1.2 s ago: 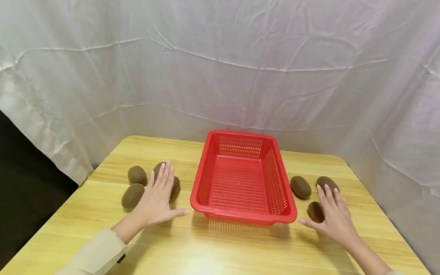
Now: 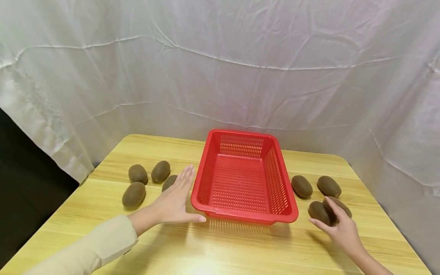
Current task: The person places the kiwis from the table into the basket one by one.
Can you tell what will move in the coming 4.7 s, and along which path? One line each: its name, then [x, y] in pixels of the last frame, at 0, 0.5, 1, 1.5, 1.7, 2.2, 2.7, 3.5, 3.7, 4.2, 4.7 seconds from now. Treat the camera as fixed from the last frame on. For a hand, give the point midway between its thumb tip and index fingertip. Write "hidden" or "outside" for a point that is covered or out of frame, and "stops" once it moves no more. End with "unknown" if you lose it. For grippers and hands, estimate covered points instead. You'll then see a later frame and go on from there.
brown kiwi: [319, 212] [319, 212] [320, 214] [319, 213] [317, 213] [314, 212] [313, 212] [314, 202] [315, 197] [315, 182] [307, 175]
right hand: [319, 207] [322, 211] [324, 214] [322, 215] [320, 214] [315, 213] [315, 212] [317, 202] [319, 198] [319, 184] [311, 177]

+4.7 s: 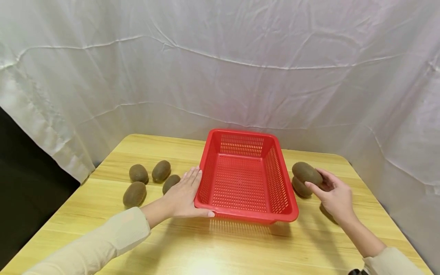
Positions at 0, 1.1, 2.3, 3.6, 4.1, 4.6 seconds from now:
brown kiwi: [307, 174] [278, 171] [248, 179] [239, 198] [240, 204] [240, 204]
right hand: [312, 176] [281, 173] [252, 179] [241, 196] [244, 189] [252, 182]

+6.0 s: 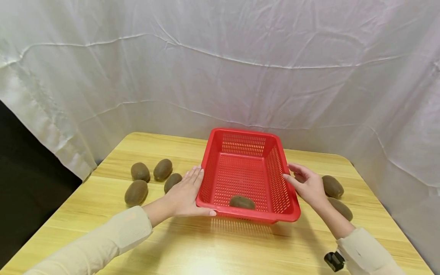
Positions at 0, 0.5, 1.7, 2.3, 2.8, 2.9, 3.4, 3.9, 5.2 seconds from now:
right hand: [287, 171] [298, 171] [310, 176] [308, 179] [307, 183] [307, 183] [308, 186] [307, 185] [307, 175]

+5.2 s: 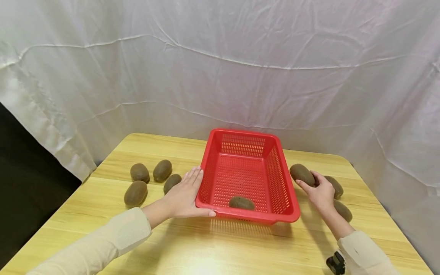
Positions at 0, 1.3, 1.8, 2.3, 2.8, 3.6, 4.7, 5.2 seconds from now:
brown kiwi: [302, 175] [293, 163] [279, 165] [265, 167] [256, 169] [249, 184] [253, 191] [253, 191]
right hand: [306, 176] [296, 163] [281, 165] [266, 168] [258, 170] [250, 183] [262, 169] [275, 163]

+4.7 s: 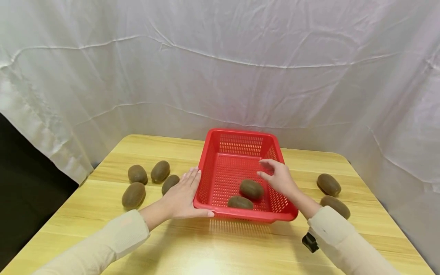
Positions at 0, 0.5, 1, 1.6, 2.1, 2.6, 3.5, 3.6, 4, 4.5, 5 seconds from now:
right hand: [260, 168] [272, 162] [283, 162] [294, 168] [302, 174] [312, 181] [328, 194] [330, 196] [336, 202] [339, 206] [338, 207]

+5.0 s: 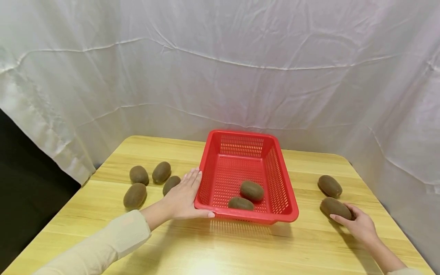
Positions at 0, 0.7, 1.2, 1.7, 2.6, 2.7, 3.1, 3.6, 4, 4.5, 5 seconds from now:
brown kiwi: [336, 210] [334, 208] [334, 203] [330, 194] [321, 182] [320, 181] [317, 174] [306, 163] [296, 159] [282, 157] [271, 159]
right hand: [339, 208] [337, 207] [337, 203] [333, 194] [323, 181] [322, 180] [320, 172] [308, 163] [298, 159] [284, 157] [273, 159]

